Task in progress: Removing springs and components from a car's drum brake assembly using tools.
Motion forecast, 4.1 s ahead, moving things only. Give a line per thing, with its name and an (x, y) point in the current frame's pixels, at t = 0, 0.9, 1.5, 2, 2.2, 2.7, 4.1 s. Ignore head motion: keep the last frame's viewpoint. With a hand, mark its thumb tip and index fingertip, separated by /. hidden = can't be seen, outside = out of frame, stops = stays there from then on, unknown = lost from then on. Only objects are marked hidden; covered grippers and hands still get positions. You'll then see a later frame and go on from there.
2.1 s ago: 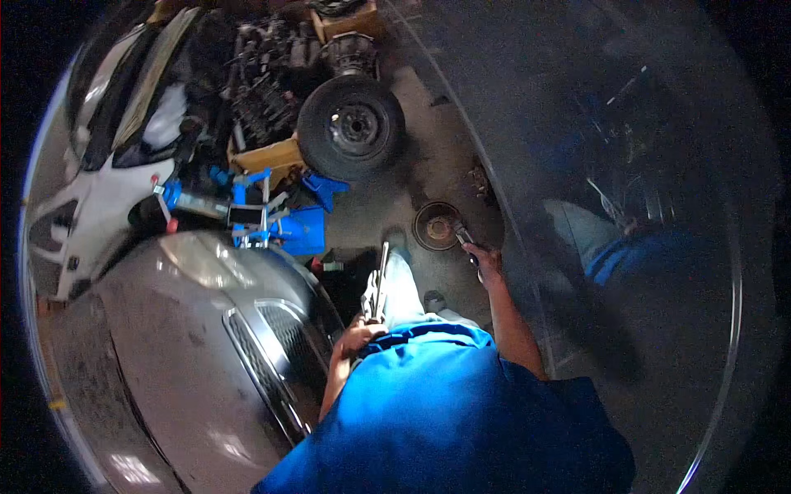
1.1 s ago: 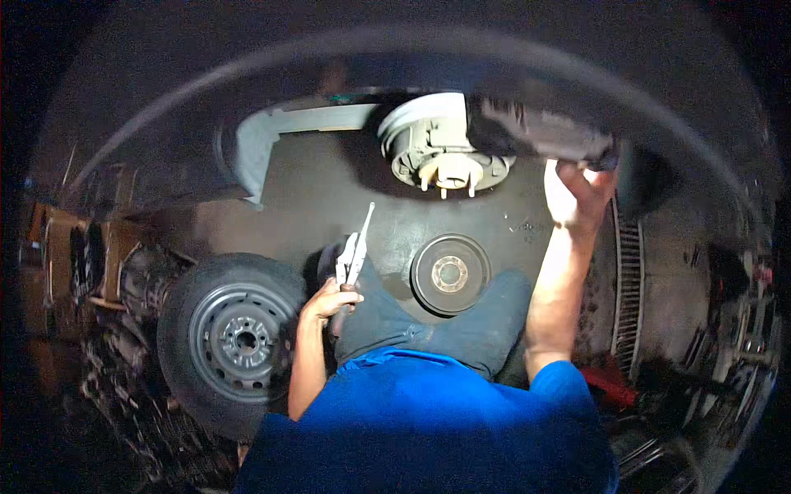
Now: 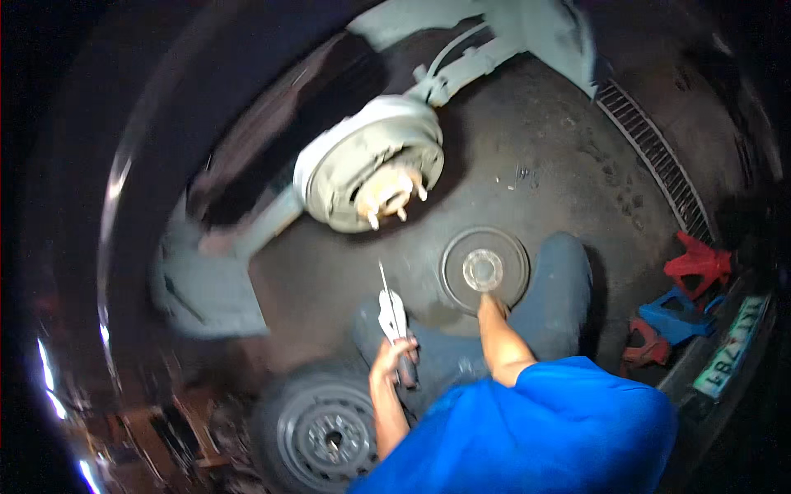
rusty round brake drum: (483, 269) (554, 204) (574, 204) stops
long screwdriver with gray handle: (397, 327) (412, 310) (494, 243) (484, 242) (481, 243) (485, 255) (297, 218)
silver locking pliers: (389, 321) (405, 308) (484, 252) (466, 272) (463, 264) (459, 281) (447, 259)
left hand: (423, 339)/(417, 335) (438, 321)/(430, 323) (480, 235)/(491, 250) (473, 261)/(474, 273) (461, 261)/(460, 266) (464, 283)/(449, 283) (278, 250)/(270, 238)
right hand: (496, 279)/(504, 292) (575, 243)/(571, 238) (488, 250)/(488, 249) (480, 251)/(482, 267) (466, 249)/(463, 268) (470, 272)/(476, 261) (437, 310)/(429, 291)

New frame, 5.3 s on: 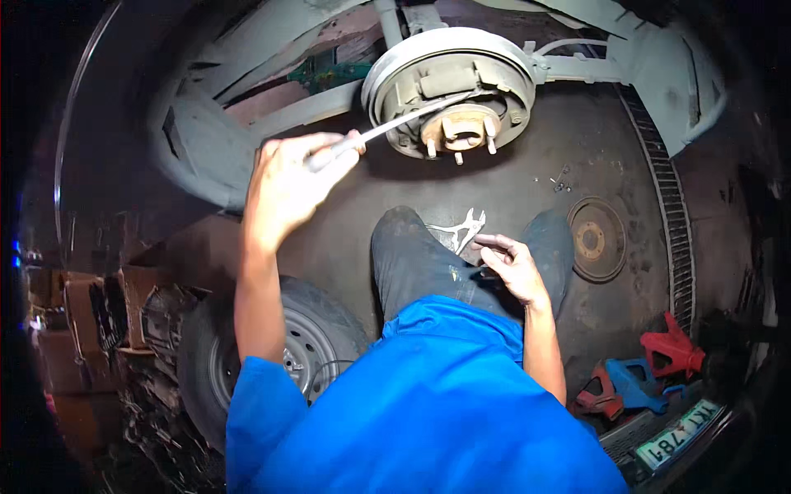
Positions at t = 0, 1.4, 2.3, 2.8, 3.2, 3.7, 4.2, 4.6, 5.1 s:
long screwdriver with gray handle: (377, 131) (497, 261) (482, 276) (459, 244) (467, 243) (486, 239) (523, 199) (536, 173) (516, 172)
left hand: (351, 153)/(341, 143) (413, 122)/(359, 87) (408, 129)/(352, 90) (419, 122)/(360, 85) (426, 117)/(368, 80) (411, 126)/(359, 90) (396, 120)/(350, 92) stops
right hand: (481, 253)/(473, 241) (494, 253)/(488, 256) (470, 276)/(466, 279) (474, 254)/(476, 248) (479, 253)/(482, 250) (512, 265)/(502, 239) (562, 244)/(554, 218) (559, 219)/(555, 191) (531, 214)/(531, 192)

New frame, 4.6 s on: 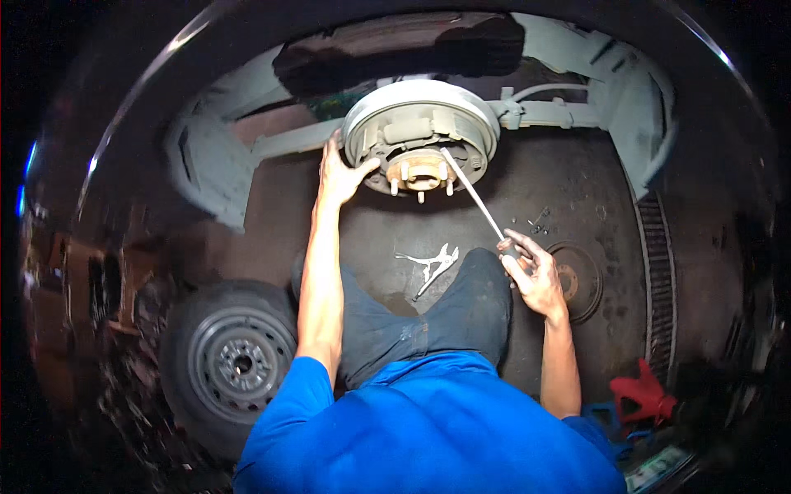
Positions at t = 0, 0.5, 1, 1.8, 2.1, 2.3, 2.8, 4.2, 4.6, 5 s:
long screwdriver with gray handle: (488, 216) (472, 214) (459, 208) (457, 210) (457, 209) (458, 212) (472, 224) (422, 168) (417, 167) (403, 167)
left hand: (377, 163)/(336, 129) (376, 160)/(338, 130) (372, 161)/(336, 131) (378, 156)/(337, 127) (378, 158)/(337, 127) (380, 158)/(339, 128) (406, 166)/(396, 147) stops
right hand: (506, 260)/(506, 233) (480, 254)/(485, 233) (463, 242)/(467, 226) (458, 249)/(459, 237) (458, 248)/(461, 234) (465, 251)/(469, 239) (496, 273)/(507, 253) (445, 188)/(447, 166) (430, 188)/(429, 165) (419, 185)/(412, 165)

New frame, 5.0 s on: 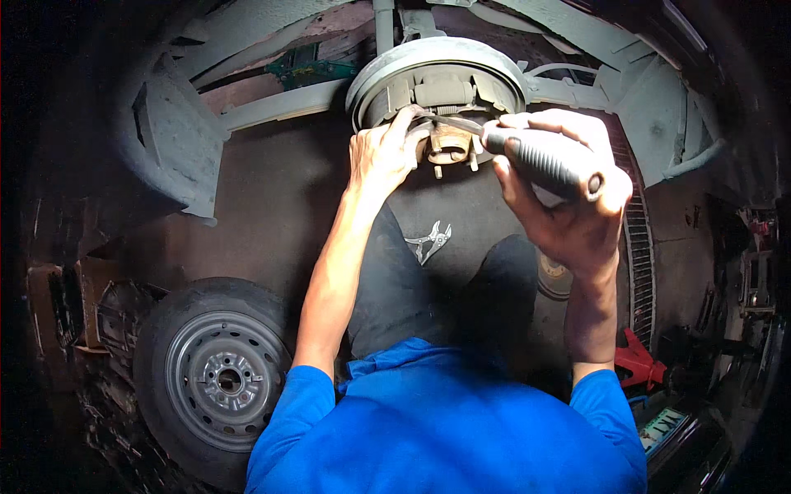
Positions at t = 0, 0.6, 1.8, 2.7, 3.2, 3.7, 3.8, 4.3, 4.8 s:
long screwdriver with gray handle: (494, 136) (486, 140) (498, 142) (478, 144) (481, 153) (496, 148) (487, 157) (493, 176) (481, 152)
right hand: (506, 161)/(518, 136) (502, 164)/(516, 138) (465, 141)/(474, 135) (449, 141)/(454, 138) (455, 151)/(455, 142) (472, 145)/(475, 147) (458, 149)/(465, 154) (474, 165)/(466, 152) (454, 149)/(457, 140)

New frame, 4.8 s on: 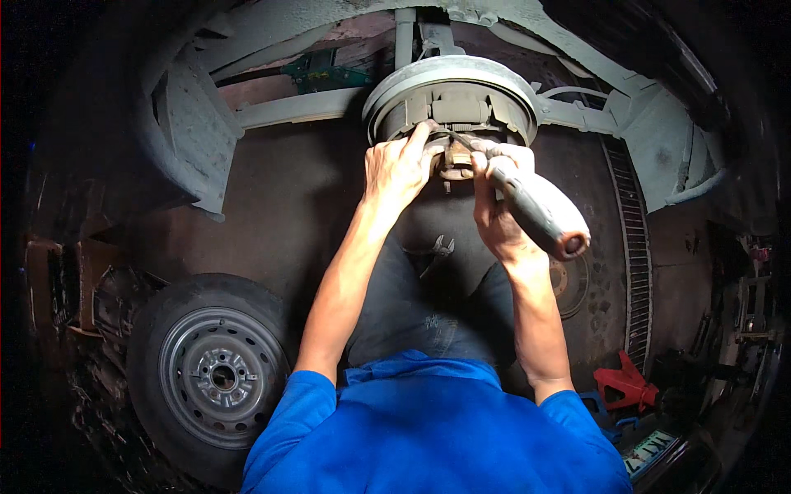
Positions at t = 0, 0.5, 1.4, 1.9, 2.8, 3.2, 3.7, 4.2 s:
long screwdriver with gray handle: (501, 172) (512, 196) (447, 169) (443, 173) (535, 208) (531, 167) (510, 191) (508, 191)
right hand: (475, 166)/(479, 158) (481, 183)/(493, 178) (451, 170)/(452, 128) (447, 171)/(450, 127) (505, 184)/(503, 169) (495, 156)/(502, 148) (479, 172)/(479, 155) (484, 172)/(480, 168)

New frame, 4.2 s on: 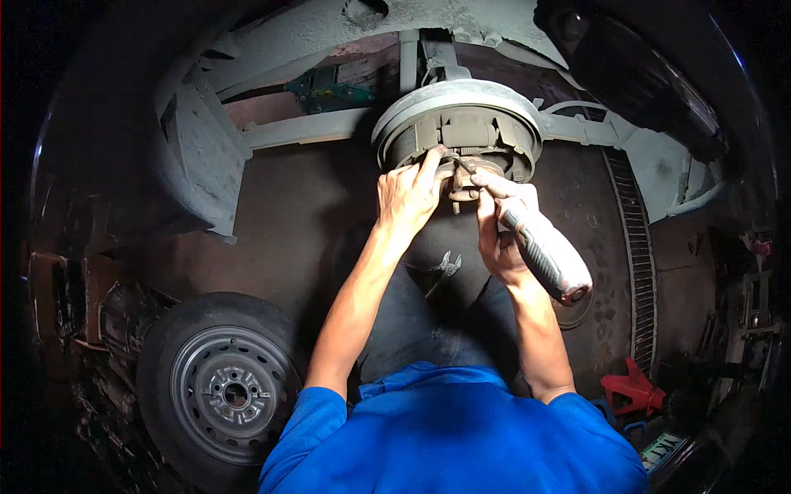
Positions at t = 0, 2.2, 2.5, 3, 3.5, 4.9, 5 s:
long screwdriver with gray handle: (512, 214) (529, 225) (521, 208) (517, 223) (548, 228) (546, 228) (515, 246)
right hand: (488, 197)/(485, 193) (501, 201)/(505, 194) (493, 195)/(492, 184) (492, 204)/(501, 210) (514, 197)/(521, 190) (522, 210)/(536, 214) (500, 231)/(513, 232)

